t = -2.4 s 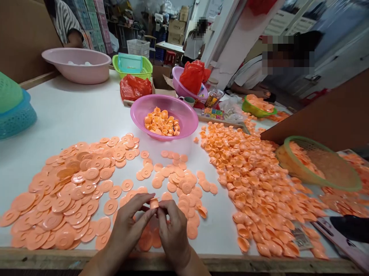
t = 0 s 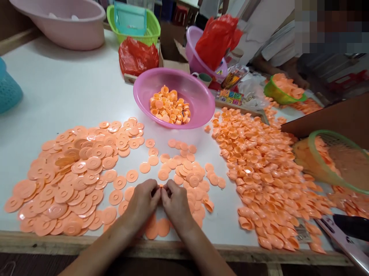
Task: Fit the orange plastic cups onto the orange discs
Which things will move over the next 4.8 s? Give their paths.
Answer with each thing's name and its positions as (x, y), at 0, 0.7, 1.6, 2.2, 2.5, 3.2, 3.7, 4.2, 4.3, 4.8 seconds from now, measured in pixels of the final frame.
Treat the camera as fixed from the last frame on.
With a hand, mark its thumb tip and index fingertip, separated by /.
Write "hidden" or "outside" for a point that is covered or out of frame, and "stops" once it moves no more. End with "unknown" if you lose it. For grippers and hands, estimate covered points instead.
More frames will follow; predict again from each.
orange plastic cup: (161, 187) (176, 210) hidden hidden hidden hidden hidden hidden hidden hidden
orange plastic disc: (160, 189) (176, 213) hidden hidden hidden hidden hidden hidden hidden hidden
orange plastic cup: hidden hidden (247, 224) (181, 184) (164, 176) (158, 170) (167, 131) hidden hidden hidden
orange plastic disc: hidden hidden hidden (159, 176) (159, 176) (158, 171) (167, 132) hidden hidden hidden
orange plastic cup: hidden hidden hidden hidden hidden hidden hidden (209, 179) (185, 169) (153, 160)
left hand: (159, 189)/(156, 197) (171, 216)/(179, 204) (164, 137)/(164, 135) (151, 179)/(153, 173) (153, 177)/(156, 174) (158, 171)/(158, 175) (168, 132)/(164, 127) (151, 164)/(154, 159) (150, 165)/(153, 161) (150, 160)/(152, 160)
right hand: (165, 188)/(164, 194) (184, 210)/(179, 202) (248, 223)/(245, 218) (184, 180)/(180, 177) (167, 174)/(164, 175) (164, 173)/(162, 175) (198, 171)/(191, 167) (207, 175)/(205, 178) (188, 166)/(186, 168) (159, 160)/(155, 162)

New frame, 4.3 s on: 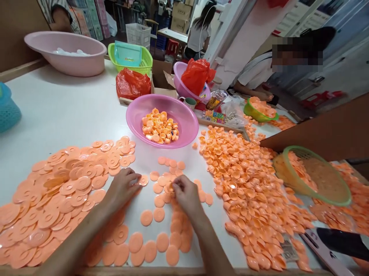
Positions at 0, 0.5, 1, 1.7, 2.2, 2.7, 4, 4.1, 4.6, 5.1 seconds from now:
orange plastic cup: (171, 187) (142, 178) (141, 182) hidden hidden hidden hidden hidden hidden hidden
orange plastic cup: hidden hidden hidden (228, 193) (213, 194) (139, 204) (137, 161) hidden hidden hidden
orange plastic disc: hidden hidden hidden hidden (136, 201) (134, 203) (136, 162) hidden hidden hidden
orange plastic cup: hidden hidden hidden hidden hidden hidden hidden hidden (164, 212) (147, 208)
orange plastic disc: hidden hidden hidden hidden hidden hidden hidden hidden (121, 221) (134, 199)
left hand: (140, 183)/(142, 179) (139, 178)/(142, 178) (138, 178)/(137, 183) (125, 184)/(126, 181) (127, 195)/(132, 192) (128, 205)/(132, 203) (138, 161)/(135, 161) (145, 131)/(142, 127) (116, 222)/(123, 218) (129, 207)/(132, 201)
right hand: (174, 184)/(172, 186) (148, 177)/(144, 180) (150, 177)/(148, 177) (221, 191)/(222, 188) (217, 188)/(217, 189) (143, 200)/(141, 201) (184, 191)/(181, 187) (204, 189)/(205, 186) (166, 211)/(163, 210) (151, 206)/(150, 206)

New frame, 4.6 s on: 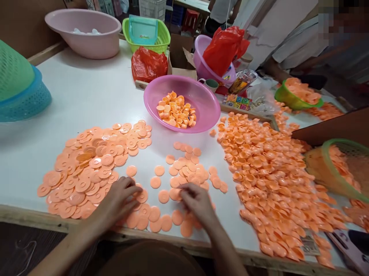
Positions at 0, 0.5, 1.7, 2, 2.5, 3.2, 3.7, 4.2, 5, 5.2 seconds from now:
orange plastic cup: (180, 192) (164, 187) (155, 195) (154, 194) hidden hidden hidden hidden hidden hidden
orange plastic disc: (141, 195) (152, 178) (154, 196) (153, 196) hidden hidden hidden hidden hidden hidden
orange plastic cup: hidden hidden hidden hidden (251, 217) (202, 199) (164, 197) (162, 193) hidden hidden
orange plastic disc: hidden hidden hidden hidden hidden (136, 192) (161, 197) (161, 194) hidden hidden
orange plastic cup: hidden hidden hidden hidden hidden hidden (230, 212) (230, 212) (238, 216) (237, 215)
left hand: (137, 196)/(142, 193) (148, 185)/(150, 180) (153, 196)/(150, 204) (154, 197)/(151, 202) (179, 116)/(178, 113) (136, 196)/(140, 193) (158, 199)/(161, 196) (161, 195)/(157, 201) (161, 135)/(162, 133) (140, 170)/(144, 167)
right hand: (183, 192)/(180, 190) (168, 185)/(167, 186) (159, 197)/(160, 204) (157, 200)/(155, 202) (248, 213)/(247, 210) (203, 196)/(203, 196) (168, 197)/(168, 201) (167, 197)/(166, 202) (234, 212)/(232, 206) (232, 210)/(233, 208)

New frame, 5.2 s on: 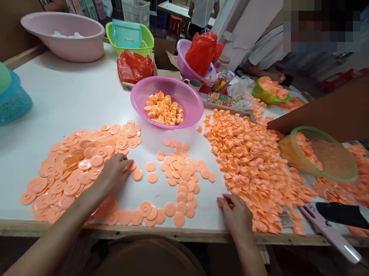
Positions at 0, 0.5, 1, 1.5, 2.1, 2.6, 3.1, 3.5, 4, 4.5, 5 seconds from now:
orange plastic cup: (225, 200) (155, 184) (143, 178) (141, 180) hidden hidden hidden hidden hidden hidden hidden
orange plastic disc: (131, 165) (151, 185) (143, 180) (141, 182) hidden hidden hidden hidden hidden hidden hidden
orange plastic cup: hidden hidden hidden hidden (232, 184) (198, 183) (154, 192) (149, 192) (148, 186) (148, 184) hidden
orange plastic disc: hidden hidden hidden hidden hidden (151, 188) (151, 194) (148, 194) (147, 188) (148, 185) hidden
left hand: (133, 168)/(137, 165) (146, 188)/(150, 184) (142, 182)/(143, 184) (140, 180)/(139, 183) (151, 164)/(153, 165) (147, 187)/(151, 188) (148, 196)/(150, 193) (146, 192)/(148, 194) (147, 187)/(149, 192) (148, 185)/(147, 193) (129, 144)/(130, 140)
right hand: (220, 197)/(222, 195) (158, 183)/(156, 186) (148, 181)/(147, 185) (146, 181)/(143, 182) (232, 180)/(231, 179) (200, 179)/(201, 182) (158, 189)/(157, 192) (154, 190)/(153, 195) (153, 186)/(153, 193) (153, 186)/(152, 192) (177, 179)/(178, 181)

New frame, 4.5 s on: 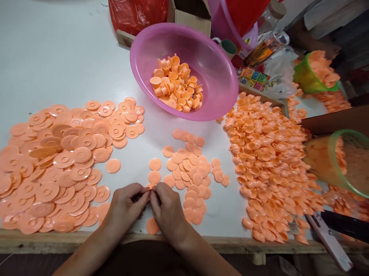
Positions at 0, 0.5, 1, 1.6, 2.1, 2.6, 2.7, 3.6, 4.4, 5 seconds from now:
bunch of orange plastic discs: (58, 163) (58, 163) (68, 174) stops
orange plastic cup: hidden hidden hidden hidden hidden hidden hidden (200, 128) (160, 147) (149, 150)
left hand: (151, 190)/(149, 199) (125, 138)/(126, 129) (139, 177)/(133, 151) unknown
right hand: (156, 192)/(154, 200) (190, 190)/(189, 189) (261, 183)/(282, 180) (277, 186)/(271, 181) (269, 168)/(265, 169) (256, 176)/(255, 178) (259, 176)/(258, 177) (202, 127)/(202, 126) (165, 143)/(157, 139) (152, 148)/(149, 149)

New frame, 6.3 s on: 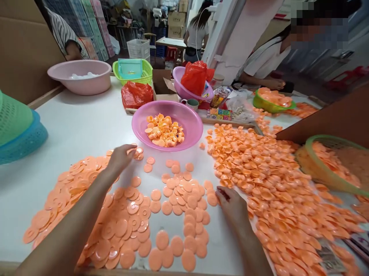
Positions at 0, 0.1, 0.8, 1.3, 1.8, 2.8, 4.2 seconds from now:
bunch of orange plastic discs: (92, 211) (92, 211) (115, 196) (81, 209) stops
orange plastic cup: hidden hidden (239, 186) (216, 173) (174, 171) (153, 172) (152, 176)
left hand: (138, 150)/(140, 148) (141, 159)/(142, 155) (143, 187)/(144, 173) (151, 195)/(149, 176) (155, 197)/(153, 180) (151, 172)/(151, 176) (150, 178)/(153, 178)
right hand: (219, 192)/(216, 189) (219, 194)/(216, 191) (234, 182)/(229, 181) (215, 175)/(217, 175) (175, 168)/(174, 166) (156, 172)/(152, 173) (158, 173)/(155, 174)

